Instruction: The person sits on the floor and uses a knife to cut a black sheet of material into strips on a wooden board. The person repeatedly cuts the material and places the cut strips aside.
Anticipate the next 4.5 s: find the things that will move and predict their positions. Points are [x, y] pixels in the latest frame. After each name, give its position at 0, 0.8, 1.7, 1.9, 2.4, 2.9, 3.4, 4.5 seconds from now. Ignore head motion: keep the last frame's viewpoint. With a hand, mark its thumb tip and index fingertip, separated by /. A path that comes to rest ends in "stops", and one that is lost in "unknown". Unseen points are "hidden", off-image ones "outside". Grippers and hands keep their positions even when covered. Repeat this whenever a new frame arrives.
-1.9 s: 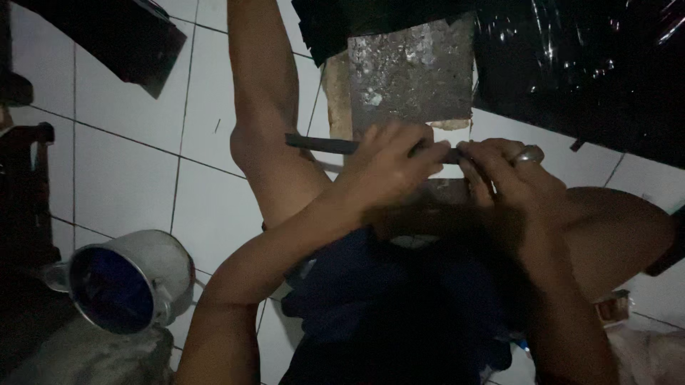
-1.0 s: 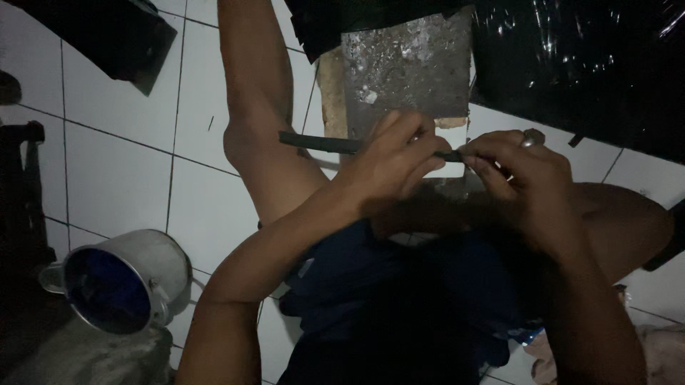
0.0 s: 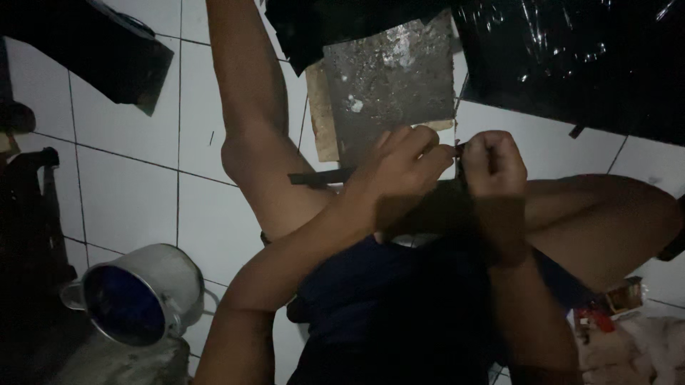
narrow black strip: [375, 167] [409, 166] [441, 160] [444, 161] [447, 158] [496, 122] hidden hidden
left hand: [436, 169]/[447, 157] [411, 179]/[434, 161] [420, 173]/[439, 158] [417, 173]/[438, 158] [423, 172]/[445, 156] [423, 186]/[455, 154] [431, 162]/[445, 140] [381, 80]/[398, 63]
right hand: [471, 144]/[466, 149] [480, 124]/[474, 138] [492, 109]/[486, 117] [489, 106]/[485, 118] [491, 105]/[486, 111] [579, 106]/[571, 110] outside [541, 120]/[546, 118]

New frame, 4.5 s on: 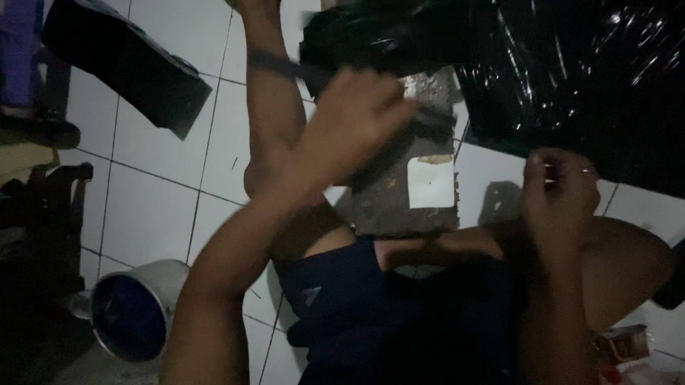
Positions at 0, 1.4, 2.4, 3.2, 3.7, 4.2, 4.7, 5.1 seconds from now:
narrow black strip: [348, 89] [382, 186] [398, 191] [440, 189] [447, 188] [467, 175] [474, 158] [363, 183]
left hand: [393, 114]/[408, 101] [416, 197]/[428, 186] [411, 204]/[431, 184] [416, 195]/[434, 183] [420, 196]/[437, 183] [426, 193]/[458, 173] [486, 223]/[502, 180] [373, 201]/[404, 165]
right hand: [535, 159]/[540, 158] [450, 216]/[448, 183] [465, 166]/[461, 178] [491, 158]/[488, 171] [490, 149]/[488, 162] [518, 157]/[513, 163] [589, 264]/[579, 253] [466, 206]/[467, 187]

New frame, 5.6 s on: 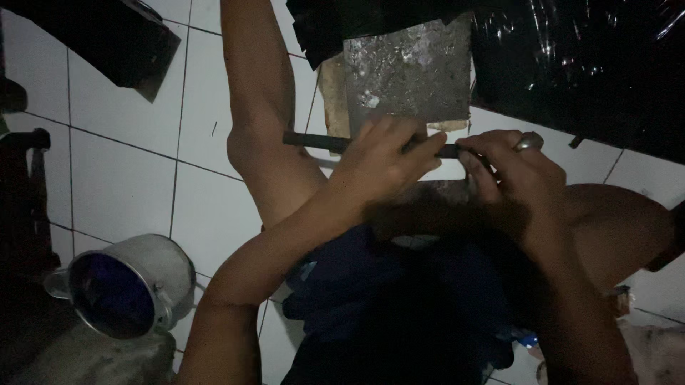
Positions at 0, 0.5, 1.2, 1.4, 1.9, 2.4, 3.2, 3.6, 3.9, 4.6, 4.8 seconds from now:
narrow black strip: [372, 145] [374, 147] [384, 168] [386, 170] [397, 168] [421, 165] [452, 161] [463, 156] [467, 145] hidden hidden
left hand: [433, 164]/[446, 135] [421, 175]/[442, 151] [447, 174]/[462, 148] [440, 175]/[454, 155] [429, 173]/[443, 161] [429, 170]/[444, 160] [440, 168]/[452, 157] [441, 184]/[455, 160] [449, 167]/[456, 160] [439, 167]/[459, 143] [442, 164]/[457, 148]
right hand: [464, 163]/[463, 145] [474, 169]/[461, 147] [486, 137]/[484, 145] [476, 135]/[474, 148] [484, 130]/[481, 145] [486, 122]/[482, 135] [493, 110]/[487, 121] [490, 106]/[488, 116] [492, 108]/[488, 117] [650, 119]/[645, 120] [663, 83]/[668, 77]

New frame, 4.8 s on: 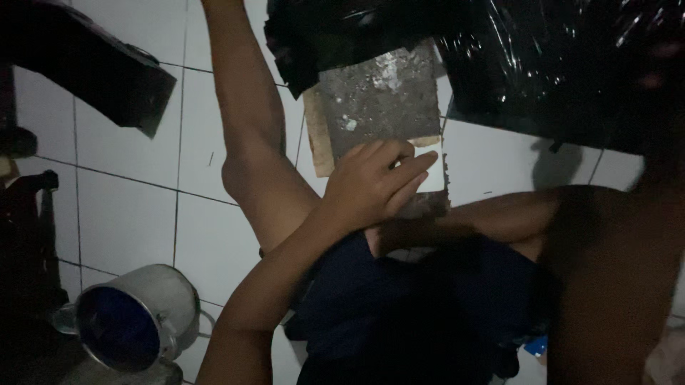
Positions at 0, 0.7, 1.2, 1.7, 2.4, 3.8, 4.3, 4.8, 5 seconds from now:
narrow black strip: hidden hidden [382, 140] [370, 175] [372, 180] [432, 177] [439, 176] [458, 163] [492, 145]
left hand: [421, 176]/[433, 160] [380, 17]/outside [381, 156]/[393, 138] [408, 188]/[411, 164] [404, 197]/[419, 177] [406, 185]/[427, 174] [412, 186]/[429, 173] [421, 190]/[446, 169] [426, 187]/[448, 164]
right hand: [628, 90]/[631, 84] [567, 146]/[569, 138] [542, 154]/[540, 147] [436, 178]/[433, 160] [455, 205]/[440, 175] [473, 139]/[469, 154] [481, 141]/[476, 149] [492, 137]/[482, 149] [544, 144]/[533, 147]

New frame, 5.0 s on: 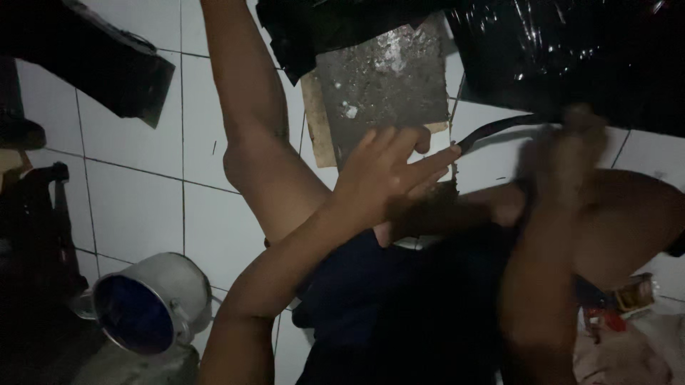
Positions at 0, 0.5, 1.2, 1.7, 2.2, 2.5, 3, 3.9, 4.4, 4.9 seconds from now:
narrow black strip: [505, 123] [486, 167] [361, 170] [360, 173] [360, 173] [370, 188] [371, 191] [361, 176] stops
left hand: [432, 172]/[456, 146] [469, 155]/[507, 128] [410, 184]/[419, 150] [420, 194]/[428, 169] [415, 190]/[429, 164] [428, 191]/[439, 164] [416, 195]/[428, 172] [423, 176]/[430, 166] [421, 180]/[430, 172] [416, 194]/[423, 172]
right hand: [563, 119]/[551, 123] [451, 290]/[457, 263] [448, 170]/[449, 151] [463, 178]/[449, 160] [480, 197]/[451, 162] [462, 153]/[458, 159] [464, 160]/[463, 160] [456, 166]/[453, 154] [450, 219]/[447, 161] [495, 178]/[469, 147]

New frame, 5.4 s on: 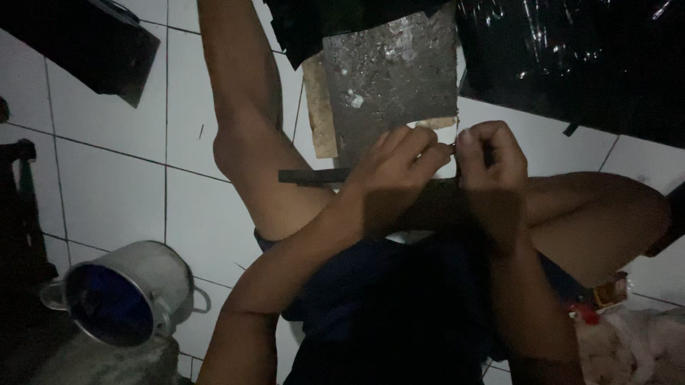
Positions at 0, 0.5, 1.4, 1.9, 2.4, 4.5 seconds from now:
narrow black strip: [369, 169] [372, 171] [403, 166] [433, 158] [448, 153] hidden
left hand: [428, 175]/[443, 155] [418, 189]/[433, 163] [417, 173]/[435, 159] [420, 172]/[435, 161] [423, 167]/[436, 153] [426, 153]/[434, 137]
right hand: [464, 137]/[462, 145] [463, 131]/[461, 146] [471, 109]/[469, 130] [473, 101]/[470, 119] [473, 92]/[470, 107] unknown

